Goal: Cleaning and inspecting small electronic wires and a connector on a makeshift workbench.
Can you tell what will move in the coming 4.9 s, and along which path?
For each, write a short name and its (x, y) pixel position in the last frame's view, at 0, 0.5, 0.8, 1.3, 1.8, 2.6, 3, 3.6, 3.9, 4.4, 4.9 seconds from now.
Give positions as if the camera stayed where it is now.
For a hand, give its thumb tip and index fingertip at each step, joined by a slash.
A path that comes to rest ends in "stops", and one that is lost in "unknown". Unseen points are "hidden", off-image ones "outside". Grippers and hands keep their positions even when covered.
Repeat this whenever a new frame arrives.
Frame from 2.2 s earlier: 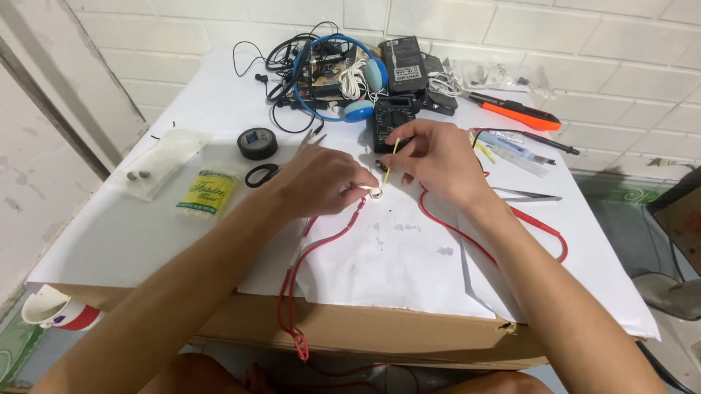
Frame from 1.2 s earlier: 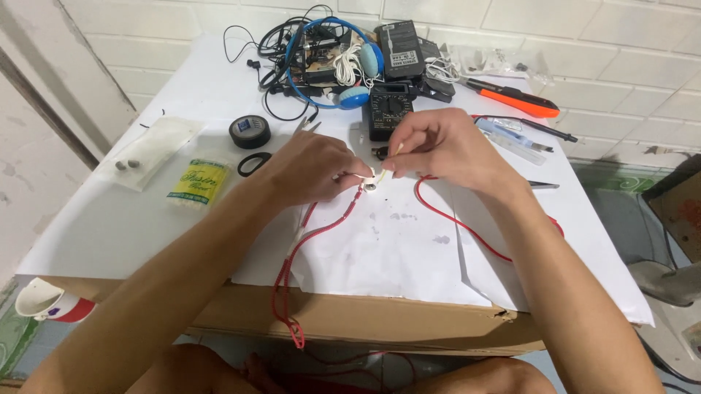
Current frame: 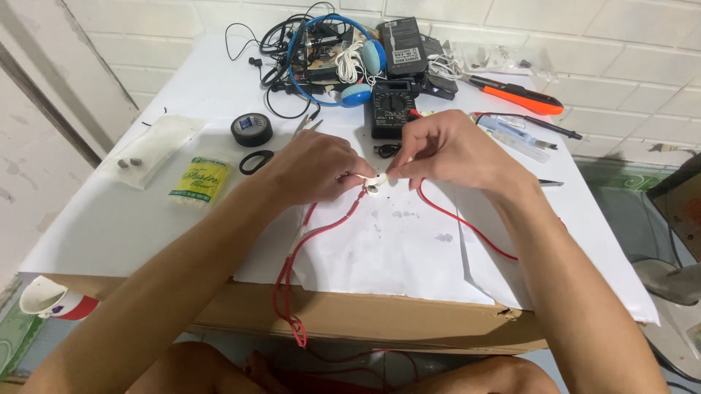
yellow cotton swab: (399, 172) (394, 171) (398, 173) (388, 163) (390, 167) (389, 160) (388, 163) (396, 167) (394, 169) (398, 169) (403, 176)
white earbuds with red cable: (372, 185) (371, 186) (372, 187) (374, 195) (373, 200) (376, 190) (379, 196) (382, 197) (381, 198) (379, 197) (377, 193)
left hand: (361, 176)/(359, 179) (362, 176)/(361, 178) (362, 176)/(363, 178) (366, 185)/(365, 187) (366, 189)/(357, 195) (367, 179)/(369, 182) (369, 186)/(375, 183) (371, 183)/(375, 183) (371, 185)/(375, 183) (369, 186)/(373, 184) (367, 185)/(367, 183)
right hand: (397, 178)/(398, 172) (391, 180)/(393, 175) (397, 180)/(403, 174) (382, 171)/(395, 162) (387, 167)/(398, 160) (388, 169)/(390, 155) (387, 171)/(389, 159) (396, 171)/(398, 159) (392, 177)/(393, 164) (393, 179)/(398, 164) (397, 188)/(399, 178)

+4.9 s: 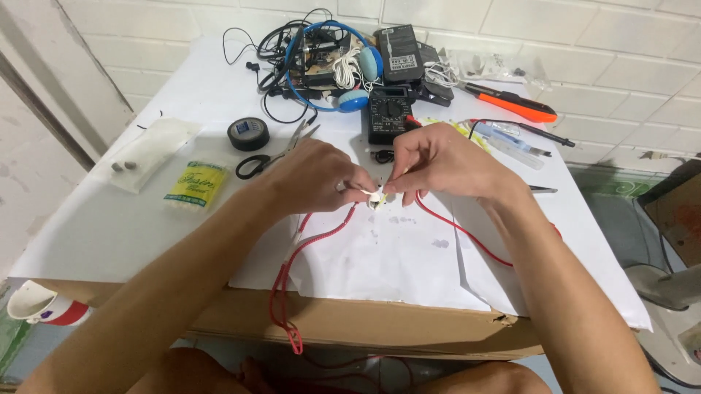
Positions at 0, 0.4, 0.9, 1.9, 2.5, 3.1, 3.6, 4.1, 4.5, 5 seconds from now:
yellow cotton swab: (401, 182) (401, 179) (426, 129) (396, 137) (395, 134) (389, 136) (403, 142) (389, 138) (395, 141) (391, 145)
white earbuds with red cable: (375, 198) (375, 200) (380, 183) (379, 158) (373, 152) (370, 149) (371, 149) (371, 154) stops
left hand: (365, 190)/(365, 188) (362, 191)/(357, 193) (372, 177)/(382, 170) (367, 168)/(381, 153) (365, 166)/(373, 149) (362, 165)/(370, 149) (363, 165)/(370, 153) stops
right hand: (395, 194)/(397, 184) (394, 187)/(398, 179) (417, 119)/(402, 134) (395, 137)/(394, 121) (391, 138)/(388, 126) (386, 137)/(381, 126) (387, 137)/(382, 129) (392, 135)/(384, 127) (398, 130)/(391, 123) (389, 145)/(382, 136)

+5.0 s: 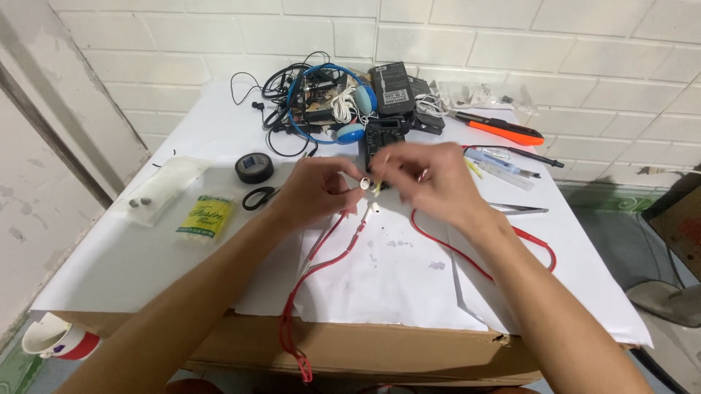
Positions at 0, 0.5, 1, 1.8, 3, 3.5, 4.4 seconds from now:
yellow cotton swab: (382, 173) (393, 153) (382, 187) (383, 193) hidden (409, 162) (404, 168)
white earbuds with red cable: (366, 183) (363, 167) (367, 211) (368, 215) (374, 198) (365, 168) (360, 166)
left hand: (358, 194)/(362, 184) (359, 180)/(366, 164) (358, 211)/(363, 203) (356, 213)/(360, 209) (366, 197)/(371, 186) (358, 180)/(362, 168) (357, 179)/(363, 153)
right hand: (380, 173)/(374, 165) (397, 154)/(384, 151) (381, 189)/(378, 177) (382, 191)/(388, 186) (410, 127)/(390, 139) (376, 178)/(372, 160) (367, 170)/(362, 160)

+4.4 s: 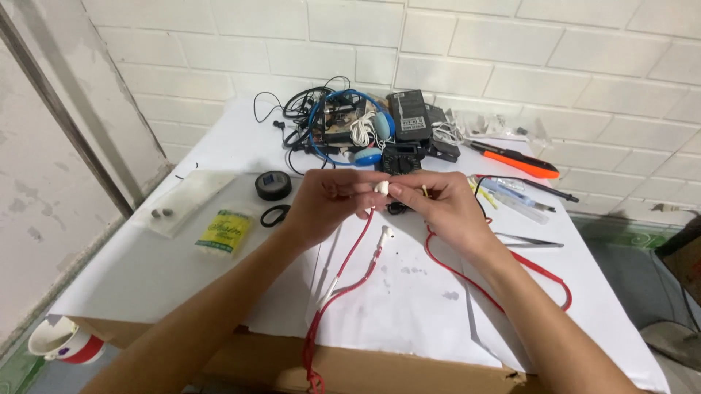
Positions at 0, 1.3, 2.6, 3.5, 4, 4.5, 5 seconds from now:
yellow cotton swab: (425, 194) (422, 195) (427, 190) (425, 188) (429, 187) (432, 187) (428, 209)
left hand: (377, 201)/(384, 176) (370, 203)/(378, 191) (372, 190)/(386, 174) (376, 195)/(386, 178) (374, 195)/(385, 176) (377, 198)/(387, 180) (379, 209)/(390, 193)
right hand: (387, 193)/(383, 183) (382, 214)/(384, 199) (387, 193)/(384, 185) (391, 191)/(389, 188) (395, 189)/(396, 195) (398, 182)/(396, 192) (402, 181)/(397, 195)

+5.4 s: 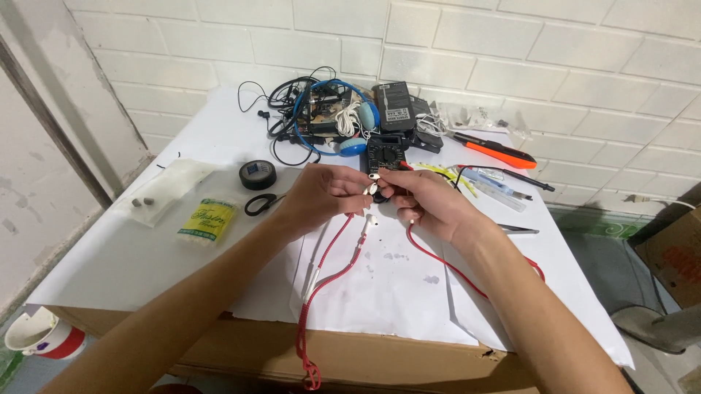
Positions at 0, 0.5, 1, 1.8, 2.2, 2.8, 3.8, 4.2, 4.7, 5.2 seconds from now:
yellow cotton swab: (410, 195) (410, 179) (389, 181) (378, 180) (379, 183) (380, 181) (379, 181) (412, 152) (405, 176) (390, 191)
left hand: (365, 201)/(372, 184) (364, 207)/(369, 211) (360, 211)/(366, 208) (365, 207)/(367, 205) (366, 206)/(367, 205) (364, 210)/(368, 206) (365, 211)/(368, 212) (360, 207)/(366, 203) (359, 187)/(367, 180) (364, 193)/(368, 181)
right hand: (382, 170)/(380, 185) (403, 153)/(379, 155) (384, 172)/(378, 189) (379, 189)/(378, 182) (380, 194)/(381, 189) (385, 193)/(379, 186) (382, 194)/(378, 187) (408, 158)/(401, 150) (404, 174)/(388, 167) (380, 191)/(378, 178)

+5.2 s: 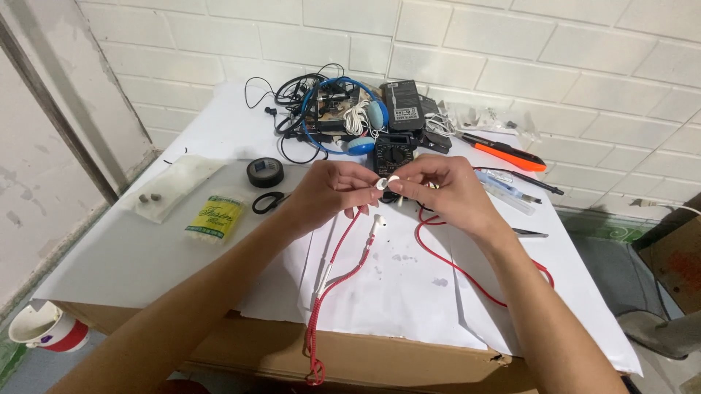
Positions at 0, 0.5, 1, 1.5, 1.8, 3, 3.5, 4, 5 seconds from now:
yellow cotton swab: (403, 193) (400, 199) (402, 197) (400, 194) (400, 196) (420, 171) (400, 178) (402, 186) (404, 191)
right hand: (393, 192)/(392, 179) (390, 176)/(392, 203) (395, 171)/(395, 198) (391, 188)/(387, 181) (391, 187)/(387, 181) (427, 162)/(407, 150) (390, 197)/(388, 193) (394, 189)/(390, 192) (390, 198)/(389, 199)

